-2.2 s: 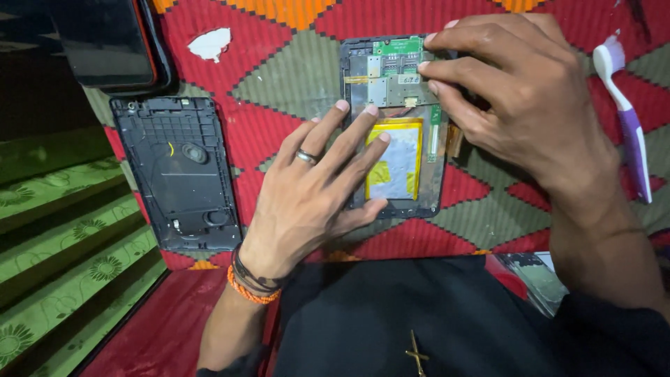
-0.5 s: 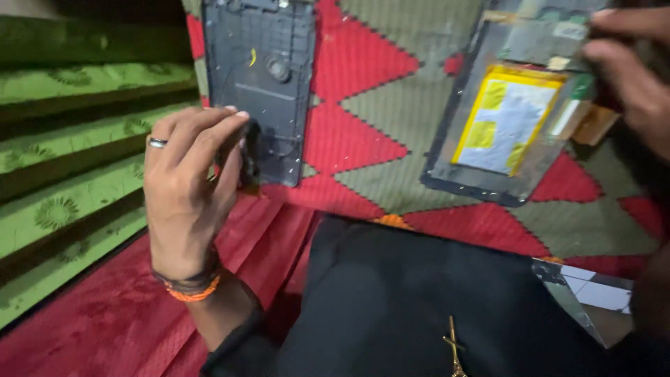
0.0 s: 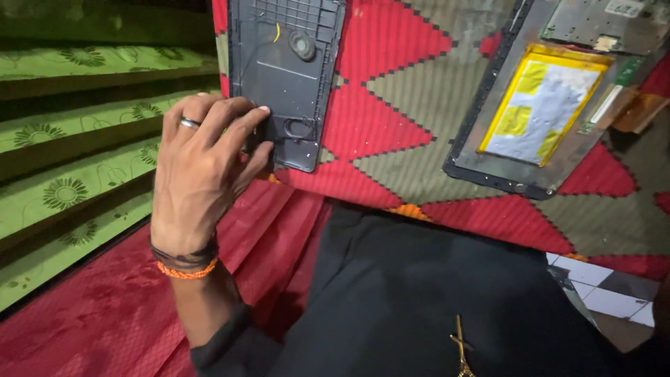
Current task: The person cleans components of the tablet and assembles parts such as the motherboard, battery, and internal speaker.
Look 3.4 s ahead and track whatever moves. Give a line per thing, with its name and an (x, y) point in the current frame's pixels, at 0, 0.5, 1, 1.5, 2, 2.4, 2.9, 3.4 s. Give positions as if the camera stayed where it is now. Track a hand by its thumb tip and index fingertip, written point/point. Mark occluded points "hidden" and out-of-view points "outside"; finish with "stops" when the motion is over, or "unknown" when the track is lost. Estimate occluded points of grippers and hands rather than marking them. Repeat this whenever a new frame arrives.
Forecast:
black plastic speaker module: (281, 128) (477, 204) (499, 190) (499, 185) (503, 186) (505, 185) (506, 185) (526, 180)
left hand: (265, 147)/(259, 108) (424, 213)/(450, 174) (457, 206)/(488, 183) (454, 198)/(475, 169) (458, 194)/(492, 170) (463, 193)/(503, 165) (467, 188)/(506, 162) (475, 196)/(508, 174)

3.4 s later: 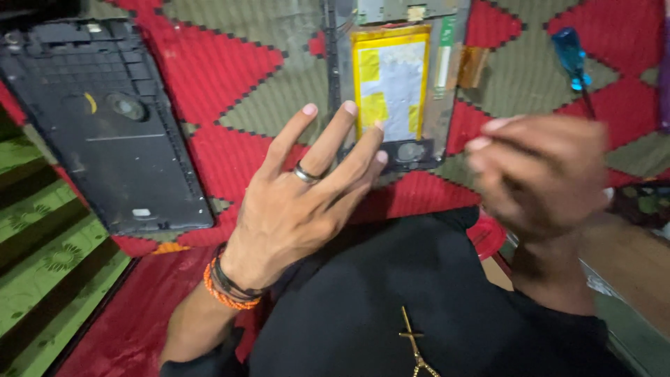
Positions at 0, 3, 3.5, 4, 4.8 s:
yellow-handled screwdriver: hidden hidden hidden outside (501, 173)
left hand: (361, 184)/(379, 153) (375, 177)/(386, 151) (378, 182)/(387, 155) (374, 191)/(385, 166) (374, 174)/(384, 153)

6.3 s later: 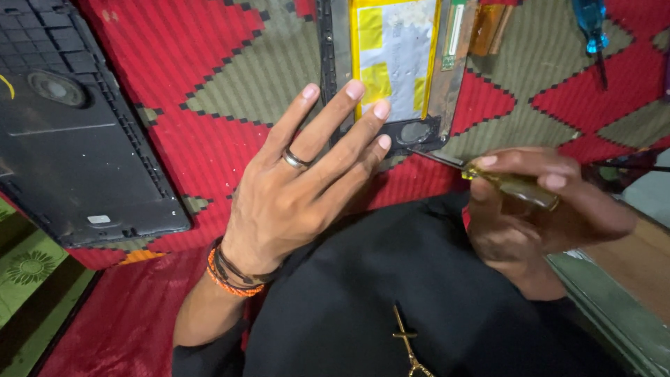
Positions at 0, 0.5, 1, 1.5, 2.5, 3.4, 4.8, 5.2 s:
yellow-handled screwdriver: (485, 176) (489, 171) (457, 202) (444, 192) (445, 196) (450, 182) (448, 190) (460, 183)
left hand: (369, 164)/(379, 139) (369, 160)/(377, 138) (364, 160)/(376, 139) (357, 157)/(369, 136) (360, 156)/(368, 136) (355, 154)/(370, 130) (358, 162)/(368, 137) (358, 156)/(368, 130)
right hand: (491, 184)/(540, 146) (476, 170)/(501, 153) (438, 208)/(488, 213) (439, 208)/(469, 225) (436, 221)/(452, 236) (468, 221)/(495, 219) (443, 226)/(504, 221) (480, 217)/(481, 176)

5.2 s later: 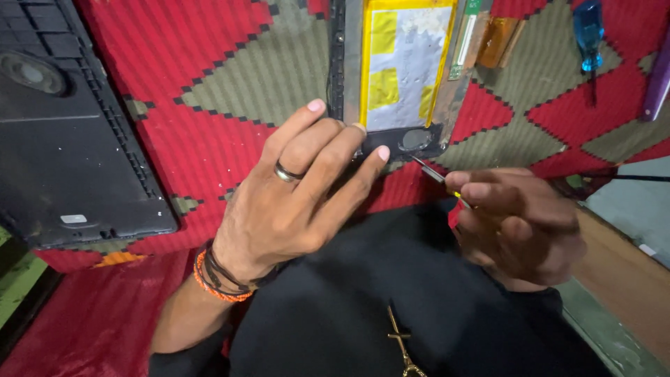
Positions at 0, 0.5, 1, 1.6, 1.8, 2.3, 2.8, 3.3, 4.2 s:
black plastic speaker module: (395, 141) (392, 143) (389, 142) (384, 139) (388, 138) (386, 134) (385, 131) (392, 139) (398, 142)
yellow-handled screwdriver: (457, 196) (461, 189) (479, 174) (455, 202) (446, 192) (447, 197) (442, 194) (437, 196) (447, 198)
left hand: (363, 167)/(376, 142) (350, 170)/(366, 142) (355, 166)/(363, 140) (354, 165)/(355, 143) (364, 167)/(369, 139) (364, 159)/(367, 139) (365, 153)/(363, 136) (364, 146)/(373, 119) (377, 157)/(396, 103)
right hand: (475, 230)/(479, 191) (457, 215)/(505, 216) (497, 190)/(555, 174) (441, 223)/(471, 239) (453, 210)/(484, 218) (465, 239)/(476, 230) (478, 230)/(491, 234) (451, 216)/(483, 234) (440, 211)/(491, 223)

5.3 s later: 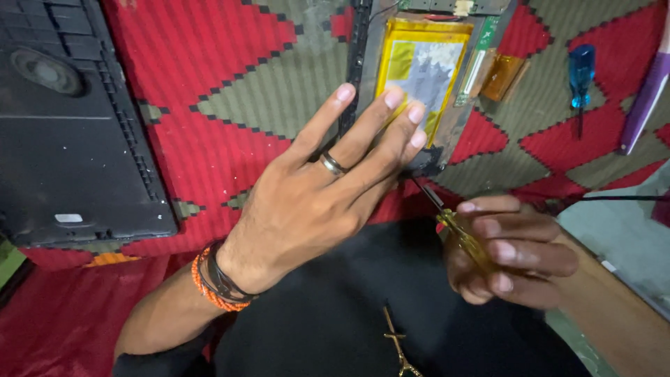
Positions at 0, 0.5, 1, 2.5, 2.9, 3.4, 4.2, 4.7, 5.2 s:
black plastic speaker module: (422, 161) (416, 160) (413, 158) (431, 210) (433, 207) (436, 200) (435, 193) (439, 181) (435, 179)
yellow-handled screwdriver: (451, 223) (449, 216) (441, 207) (476, 274) (480, 273) (478, 263) (474, 257) (456, 236) (454, 229)
left hand: (392, 167)/(417, 128) (377, 169)/(408, 130) (374, 168)/(406, 126) (414, 227)/(447, 178) (414, 225)/(449, 178) (415, 221)/(451, 171) (409, 214)/(443, 162) (405, 202)/(441, 151) (403, 197)/(437, 148)
right hand: (444, 253)/(478, 248) (468, 264)/(493, 267) (454, 244)/(500, 254) (485, 285)/(496, 288) (470, 276)/(493, 288) (456, 272)/(498, 294) (447, 276)/(488, 288) (455, 262)/(500, 285) (451, 241)/(518, 266)

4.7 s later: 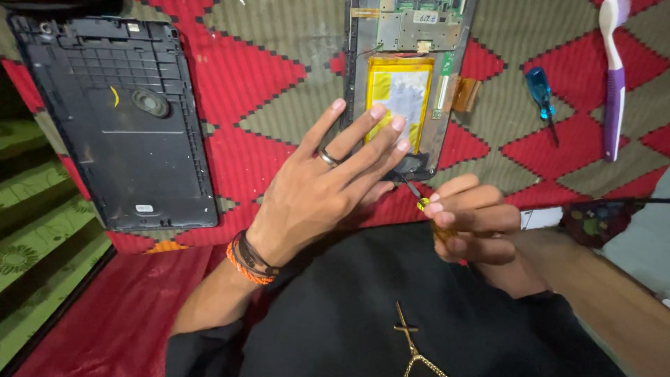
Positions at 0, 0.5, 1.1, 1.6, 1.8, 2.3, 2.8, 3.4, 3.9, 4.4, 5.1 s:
black plastic speaker module: (407, 163) (408, 163) (410, 164) (409, 164) (409, 164) (409, 164) (408, 161) (408, 157) (410, 153) (410, 156) (383, 170)
yellow-handled screwdriver: (426, 206) (430, 206) (425, 203) (427, 201) (429, 198) (420, 196) (425, 198) (432, 199) (426, 198) (441, 218) (514, 201)
left hand: (385, 184)/(403, 139) (384, 180)/(401, 137) (384, 179)/(399, 135) (383, 179)/(397, 134) (382, 179)/(397, 135) (382, 179)/(396, 133) (380, 175)/(394, 133) (381, 178)/(392, 134) (382, 178)/(396, 132) (382, 183)/(399, 136) (134, 131)/(130, 94)
right hand: (429, 230)/(462, 241) (431, 219)/(479, 228) (446, 242)/(475, 227) (432, 218)/(458, 218) (435, 222)/(464, 207) (439, 233)/(432, 214) (433, 235)/(441, 214) (433, 234)/(451, 205) (423, 227)/(450, 208) (443, 259)/(470, 235) (547, 228)/(537, 203)

